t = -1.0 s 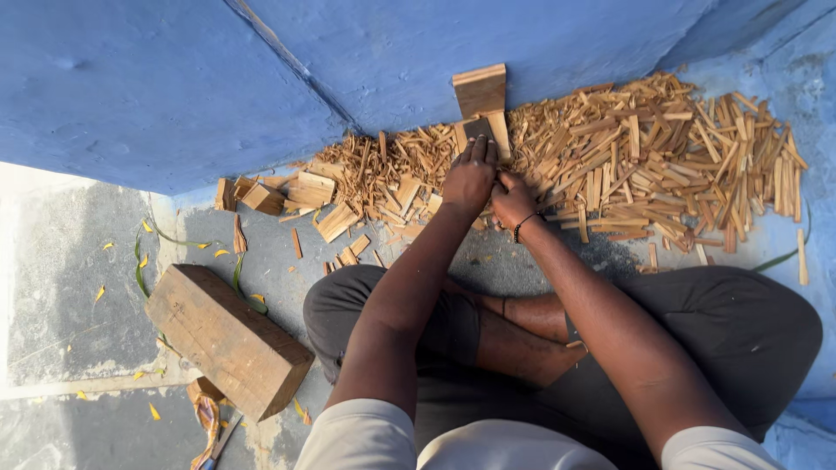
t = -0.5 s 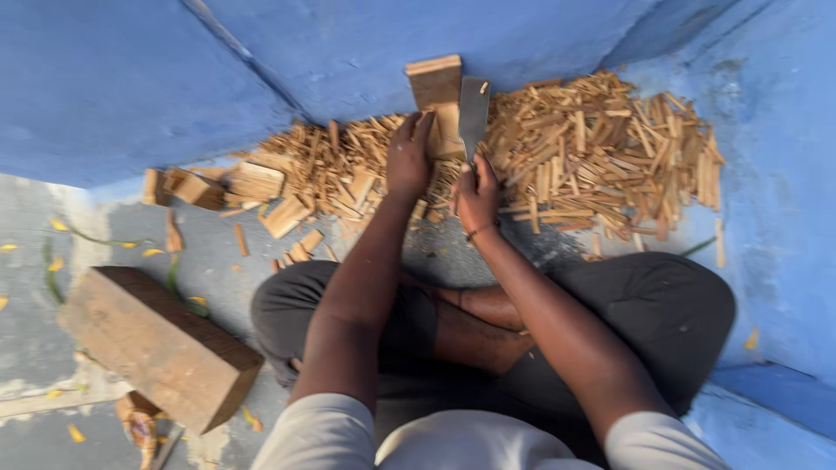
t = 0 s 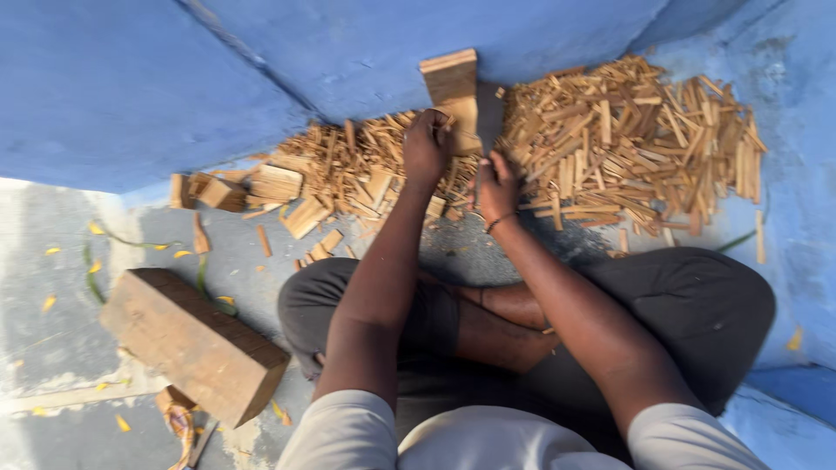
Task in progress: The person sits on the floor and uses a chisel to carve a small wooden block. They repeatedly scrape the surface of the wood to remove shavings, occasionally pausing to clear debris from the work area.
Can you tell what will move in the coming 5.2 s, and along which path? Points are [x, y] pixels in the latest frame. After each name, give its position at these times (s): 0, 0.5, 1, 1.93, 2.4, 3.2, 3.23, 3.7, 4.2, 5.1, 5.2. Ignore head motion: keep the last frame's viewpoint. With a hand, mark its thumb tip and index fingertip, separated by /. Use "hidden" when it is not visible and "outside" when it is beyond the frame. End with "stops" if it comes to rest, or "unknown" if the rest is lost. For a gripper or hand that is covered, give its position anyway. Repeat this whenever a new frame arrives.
wide flat metal chisel: [487, 141] [506, 150] [566, 135] [672, 115] [692, 144] [481, 162] [481, 163] [469, 162] [476, 153] [506, 162] [511, 157]
narrow reddish-brown wood strip: hidden hidden hidden hidden hidden hidden hidden hidden [574, 172] [446, 129] [449, 125]
left hand: [443, 126]/[442, 121] [454, 122]/[463, 110] [357, 225]/[358, 210] [395, 202]/[394, 197] [501, 163]/[498, 164] [596, 167]/[614, 158] [595, 165]/[612, 158] [607, 162]/[619, 155] [584, 151]/[586, 145] [450, 130]/[444, 126] [449, 133]/[441, 134]
right hand: [483, 160]/[480, 151] [504, 171]/[500, 158] [568, 170]/[567, 150] [669, 124]/[663, 127] [640, 152]/[640, 154] [478, 188]/[483, 173] [479, 187]/[484, 171] [481, 176]/[477, 175] [476, 193]/[483, 180] [499, 192]/[510, 173] [502, 185]/[512, 168]

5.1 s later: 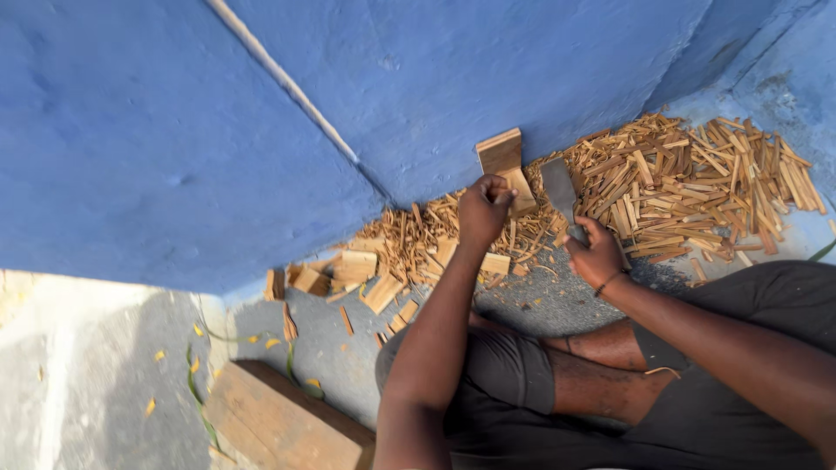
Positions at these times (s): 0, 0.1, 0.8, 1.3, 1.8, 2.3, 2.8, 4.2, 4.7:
wide flat metal chisel: [567, 211] [571, 206] [562, 213] [555, 225] [554, 231] [543, 236] [537, 233] [527, 203] [568, 197]
left hand: [515, 190]/[508, 187] [510, 193]/[502, 196] [505, 188]/[502, 186] [516, 200]/[517, 197] [528, 214]/[519, 183] [548, 242]/[539, 207] [542, 238]/[532, 200] [534, 218]/[526, 176] [521, 199]/[511, 185]
right hand: [566, 240]/[573, 221] [567, 232]/[573, 216] [561, 236]/[564, 223] [556, 249]/[558, 233] [558, 249]/[555, 242] [552, 259]/[545, 253] [549, 255]/[542, 247] [538, 231]/[535, 222] [567, 219]/[563, 210]

